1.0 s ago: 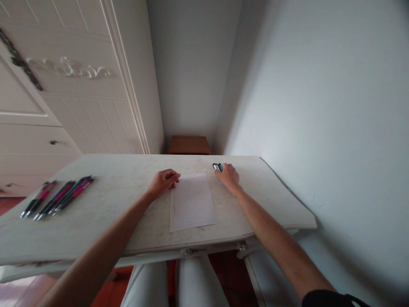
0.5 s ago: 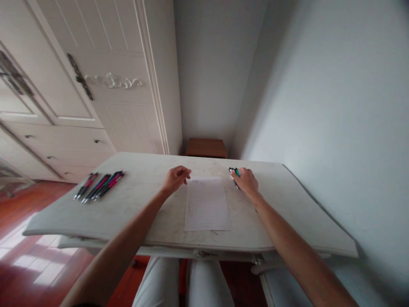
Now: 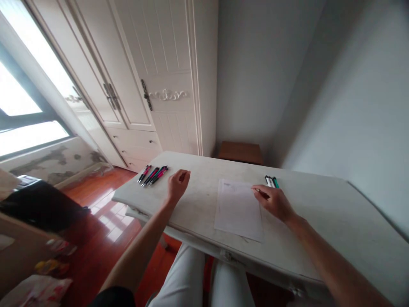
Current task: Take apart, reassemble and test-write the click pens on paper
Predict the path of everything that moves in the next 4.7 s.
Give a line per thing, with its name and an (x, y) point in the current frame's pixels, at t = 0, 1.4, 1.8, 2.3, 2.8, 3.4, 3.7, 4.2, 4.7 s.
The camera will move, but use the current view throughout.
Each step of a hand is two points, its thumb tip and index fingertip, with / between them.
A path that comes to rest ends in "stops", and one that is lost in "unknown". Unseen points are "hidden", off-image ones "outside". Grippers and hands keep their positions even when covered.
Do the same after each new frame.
pink click pen (barrel): (160, 175) (177, 166) (200, 178) (236, 183) (234, 183) (236, 180) (234, 181) (235, 176) (237, 177)
left hand: (189, 172)/(189, 176) (167, 171)/(163, 171) (204, 166)/(199, 163) (246, 184)/(247, 184) (240, 186)/(240, 181) (233, 181)/(229, 184) (229, 175)/(227, 184) (231, 178)/(227, 176) (231, 179)/(228, 173)
right hand: (254, 191)/(250, 190) (245, 203)/(240, 203) (245, 202)/(239, 203) (250, 184)/(246, 190) (246, 178)/(249, 192) (255, 175)/(257, 188) (253, 177)/(255, 189) (260, 174)/(259, 187) (261, 174)/(260, 186)

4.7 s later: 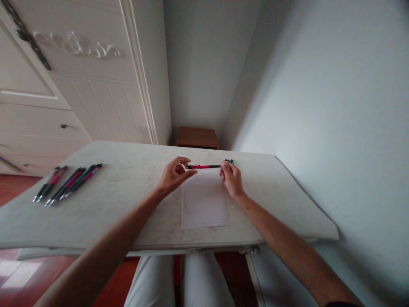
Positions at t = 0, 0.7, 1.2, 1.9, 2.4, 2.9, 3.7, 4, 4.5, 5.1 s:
pink click pen (barrel): (201, 167) (202, 166) (201, 167) (200, 167) (201, 166) (200, 168) (191, 163) (187, 164) (183, 168) (180, 168)
thin ink refill: hidden hidden hidden hidden hidden hidden (205, 164) (207, 166) (202, 172) (197, 165)
left hand: (195, 170)/(190, 164) (195, 171)/(190, 164) (187, 163)/(186, 175) (186, 163)/(184, 175) (194, 170)/(188, 165) (186, 162)/(185, 174) (182, 158)/(181, 170) (177, 157)/(178, 163) (178, 161)/(179, 164) (173, 160)/(175, 163)

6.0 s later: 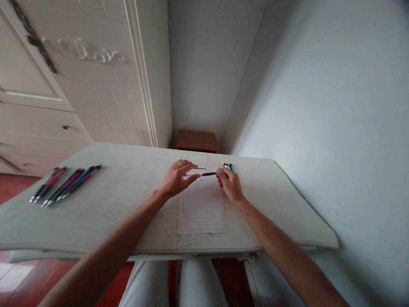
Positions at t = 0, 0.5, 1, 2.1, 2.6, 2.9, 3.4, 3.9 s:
black pen grip section: (209, 174) (205, 177) (205, 179) (202, 177) (193, 175) (190, 181) stops
left hand: (199, 175)/(198, 168) (203, 181)/(200, 180) (201, 181)/(200, 182) (195, 178)/(197, 182) (190, 177)/(189, 178) (187, 182)/(187, 181) (190, 180)/(187, 180) (183, 172)/(183, 175)
right hand: (218, 169)/(218, 179) (215, 171)/(215, 182) (213, 174)/(213, 184) (208, 179)/(206, 176) (216, 174)/(210, 175) (215, 180)/(208, 180) (214, 181)/(207, 178) (213, 177)/(210, 174)

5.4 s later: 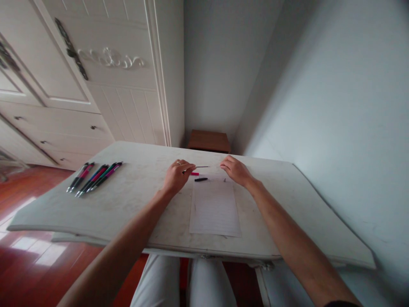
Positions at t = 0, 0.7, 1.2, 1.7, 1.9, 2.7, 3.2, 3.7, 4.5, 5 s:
left hand: (194, 167)/(197, 168) (190, 168)/(194, 171) (185, 159)/(189, 161) (185, 161)/(188, 162) (187, 163)/(189, 163) (190, 167)/(194, 165) (188, 168)/(192, 164) (192, 166)/(195, 166) (211, 182)/(211, 183) (184, 155)/(187, 152)
right hand: (221, 166)/(219, 168) (227, 160)/(228, 166) (239, 150)/(235, 162) (238, 161)/(230, 155) (237, 163)/(228, 156) (223, 169)/(221, 168) (223, 169)/(222, 171) (222, 166)/(221, 169) (220, 166)/(218, 169) (216, 168)/(214, 167)

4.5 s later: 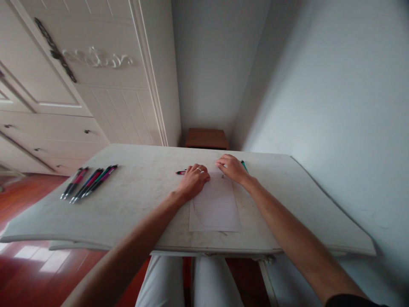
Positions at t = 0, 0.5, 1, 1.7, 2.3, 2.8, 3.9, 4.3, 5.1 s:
thin ink refill: (194, 168) (193, 168) (193, 168) (191, 169) (202, 158) (212, 160) (212, 164) stops
left hand: (208, 179)/(209, 181) (179, 154)/(182, 150) (176, 151)/(178, 155) (181, 156)/(181, 156) (186, 159)/(183, 158) (188, 159)/(184, 157) (194, 161)/(190, 160) (195, 162)/(191, 162) (198, 164)/(194, 164)
right hand: (217, 163)/(216, 166) (213, 166)/(211, 165) (199, 166)/(197, 167) (197, 165)/(198, 168) (206, 158)/(205, 160) (219, 162)/(215, 162) (219, 165)/(216, 156) (218, 166)/(214, 159) (219, 165)/(215, 159)

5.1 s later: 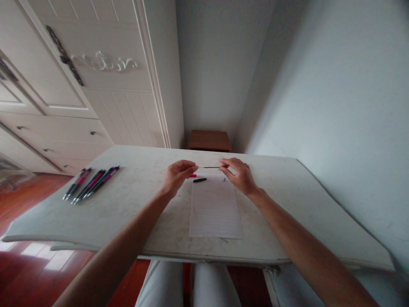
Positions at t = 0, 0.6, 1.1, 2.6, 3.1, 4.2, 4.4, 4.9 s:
pink click pen (barrel): (192, 176) (192, 176) (192, 176) (193, 170) (195, 171) (200, 174) stops
left hand: (199, 167)/(195, 167) (199, 165)/(197, 165) (194, 167)/(194, 166) (193, 169)/(195, 170) (193, 170)/(197, 170) (200, 174)/(202, 175) stops
right hand: (221, 167)/(217, 162) (220, 168)/(216, 163) (222, 166)/(220, 160) (225, 166)/(221, 163) (222, 168)/(218, 165) (216, 172)/(212, 169) stops

